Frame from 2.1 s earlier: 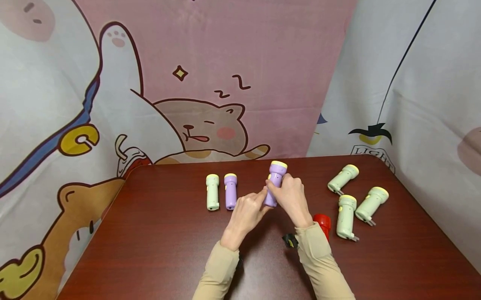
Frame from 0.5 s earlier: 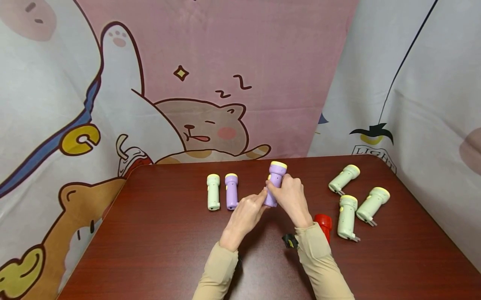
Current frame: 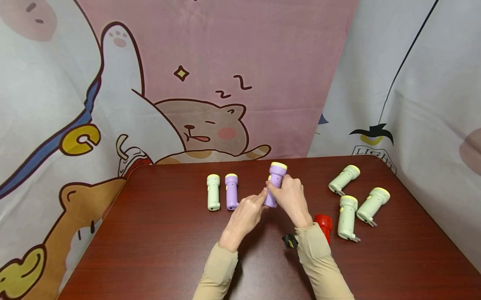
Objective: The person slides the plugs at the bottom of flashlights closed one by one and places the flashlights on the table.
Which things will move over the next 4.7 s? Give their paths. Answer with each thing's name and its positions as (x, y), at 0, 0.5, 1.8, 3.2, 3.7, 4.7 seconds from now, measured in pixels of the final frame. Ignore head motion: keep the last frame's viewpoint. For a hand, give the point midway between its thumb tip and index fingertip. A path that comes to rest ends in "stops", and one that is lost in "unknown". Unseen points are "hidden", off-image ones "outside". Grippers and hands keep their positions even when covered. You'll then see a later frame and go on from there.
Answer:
purple flashlight with yellow rim: (274, 184) (272, 185) (251, 188) (245, 191) stops
left hand: (270, 198) (267, 199) (234, 193) (235, 193) stops
right hand: (277, 186) (273, 186) (252, 188) (258, 187) (282, 190) (323, 220)

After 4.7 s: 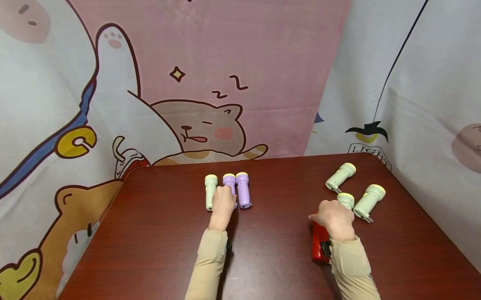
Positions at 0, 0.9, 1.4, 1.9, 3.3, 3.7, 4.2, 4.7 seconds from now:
red flashlight: (319, 240) (315, 237) (312, 233) (310, 227) (293, 197) (287, 192) (284, 186) (283, 183)
left hand: (235, 196) (235, 196) (235, 197) (235, 197) (235, 196) (236, 193) (252, 189) (271, 195)
right hand: (320, 218) (319, 224) (315, 223) (312, 218) (295, 185) (289, 180) (287, 174) (287, 172)

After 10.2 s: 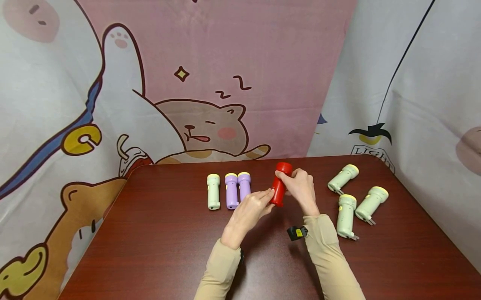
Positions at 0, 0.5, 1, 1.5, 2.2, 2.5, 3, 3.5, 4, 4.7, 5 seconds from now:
red flashlight: (280, 184) (281, 184) (277, 186) (274, 185) (268, 188) (263, 186) (259, 186) stops
left hand: (278, 199) (278, 201) (275, 201) (258, 194) (237, 195) stops
right hand: (286, 177) (286, 178) (281, 177) (278, 176) (271, 180) (265, 179) (260, 179) (258, 181) (260, 182) (278, 183) (295, 183)

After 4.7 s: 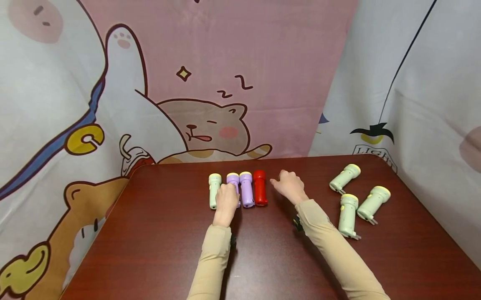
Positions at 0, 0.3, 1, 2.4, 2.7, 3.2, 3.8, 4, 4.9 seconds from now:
pale green flashlight with yellow rim: (348, 216) (348, 216) (348, 216) (342, 209) (335, 201) (318, 189) (303, 183) (301, 181) (291, 181)
left hand: (239, 195) (239, 195) (239, 195) (239, 195) (240, 194) (241, 194) (251, 184) (258, 184) (288, 196)
right hand: (279, 182) (296, 182) (349, 199) (345, 205) (338, 198) (322, 185) (308, 176) (305, 175) (295, 175)

